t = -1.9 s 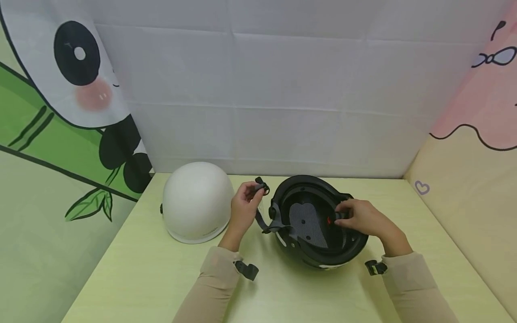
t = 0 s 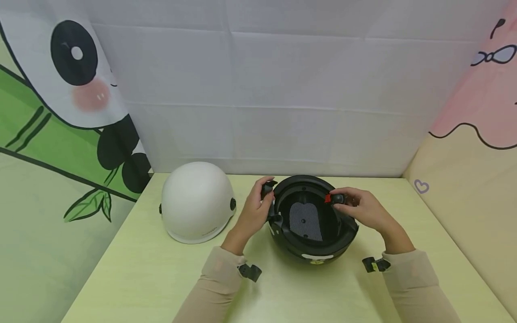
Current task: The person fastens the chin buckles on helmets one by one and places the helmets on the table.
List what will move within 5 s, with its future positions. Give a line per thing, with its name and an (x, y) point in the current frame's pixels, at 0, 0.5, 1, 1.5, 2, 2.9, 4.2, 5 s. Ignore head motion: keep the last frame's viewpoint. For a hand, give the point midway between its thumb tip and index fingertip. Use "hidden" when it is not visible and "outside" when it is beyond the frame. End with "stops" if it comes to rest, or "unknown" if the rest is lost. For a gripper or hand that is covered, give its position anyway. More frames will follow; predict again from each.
left hand: (266, 184) (267, 185) (280, 186) (291, 191) (300, 194) (306, 198) (308, 193) (319, 210)
right hand: (325, 200) (327, 199) (327, 196) (328, 192) (325, 193) (318, 198) (319, 192) (333, 192)

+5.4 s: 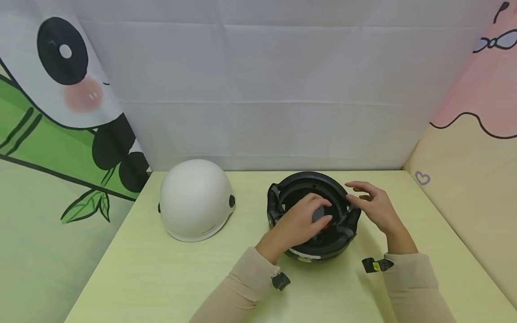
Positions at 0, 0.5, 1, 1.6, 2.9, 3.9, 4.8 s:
black helmet: (312, 216) (313, 217) (313, 216) (313, 215) (313, 213) (332, 211) (330, 213)
left hand: (323, 212) (329, 218) (343, 232) (347, 237) (336, 224) (327, 217) (309, 222)
right hand: (338, 189) (342, 191) (340, 195) (338, 195) (335, 182) (333, 173) (316, 174)

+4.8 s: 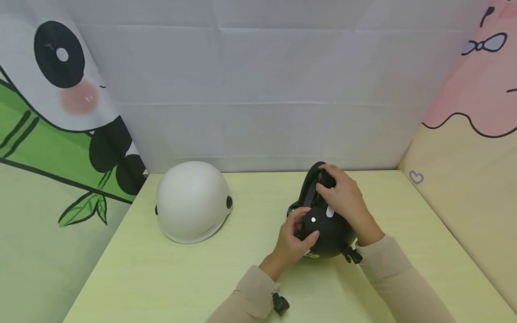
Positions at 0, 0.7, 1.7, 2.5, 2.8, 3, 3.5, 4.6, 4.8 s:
black helmet: (326, 212) (326, 212) (323, 211) (319, 209) (319, 208) (318, 209) (317, 207) (312, 204) (308, 204)
left hand: (305, 221) (319, 221) (316, 223) (308, 222) (306, 222) (305, 223) (301, 223) (286, 213) (281, 214)
right hand: (311, 174) (310, 172) (308, 172) (324, 178) (329, 180) (331, 183) (330, 185) (315, 170) (308, 169)

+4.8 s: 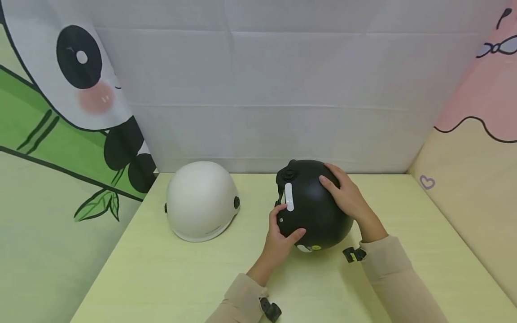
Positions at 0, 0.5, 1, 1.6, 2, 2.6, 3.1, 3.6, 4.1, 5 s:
black helmet: (315, 205) (315, 205) (316, 206) (315, 206) (315, 205) (313, 205) (311, 207) (323, 211) (344, 212) (359, 206)
left hand: (288, 215) (284, 214) (285, 196) (302, 183) (303, 185) (298, 184) (300, 189) (307, 193) unknown

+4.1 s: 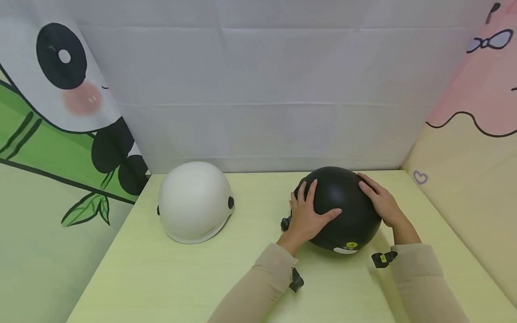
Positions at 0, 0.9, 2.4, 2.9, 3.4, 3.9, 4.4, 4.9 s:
black helmet: (338, 210) (353, 204) (357, 201) stops
right hand: (352, 178) (355, 170) (358, 169) (359, 168) (361, 165) (346, 163) (326, 165) (306, 167)

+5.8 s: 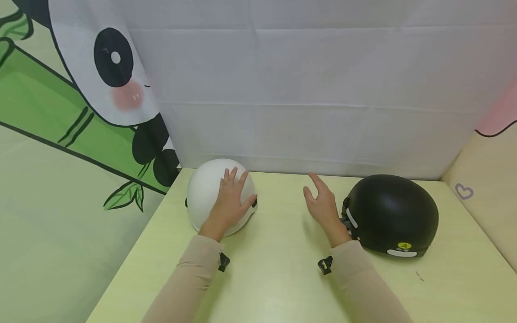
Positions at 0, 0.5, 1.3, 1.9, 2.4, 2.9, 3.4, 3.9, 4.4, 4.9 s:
white helmet: (221, 198) (221, 198) (222, 199) (221, 199) (220, 199) (223, 200) (229, 202) (239, 203) (246, 204) (255, 205)
left hand: (244, 183) (228, 183) (210, 181) (205, 183) (203, 183) (206, 183) (213, 186) (224, 187) (233, 187) (243, 188)
right hand: (299, 179) (275, 184) (246, 187) (235, 188) unknown

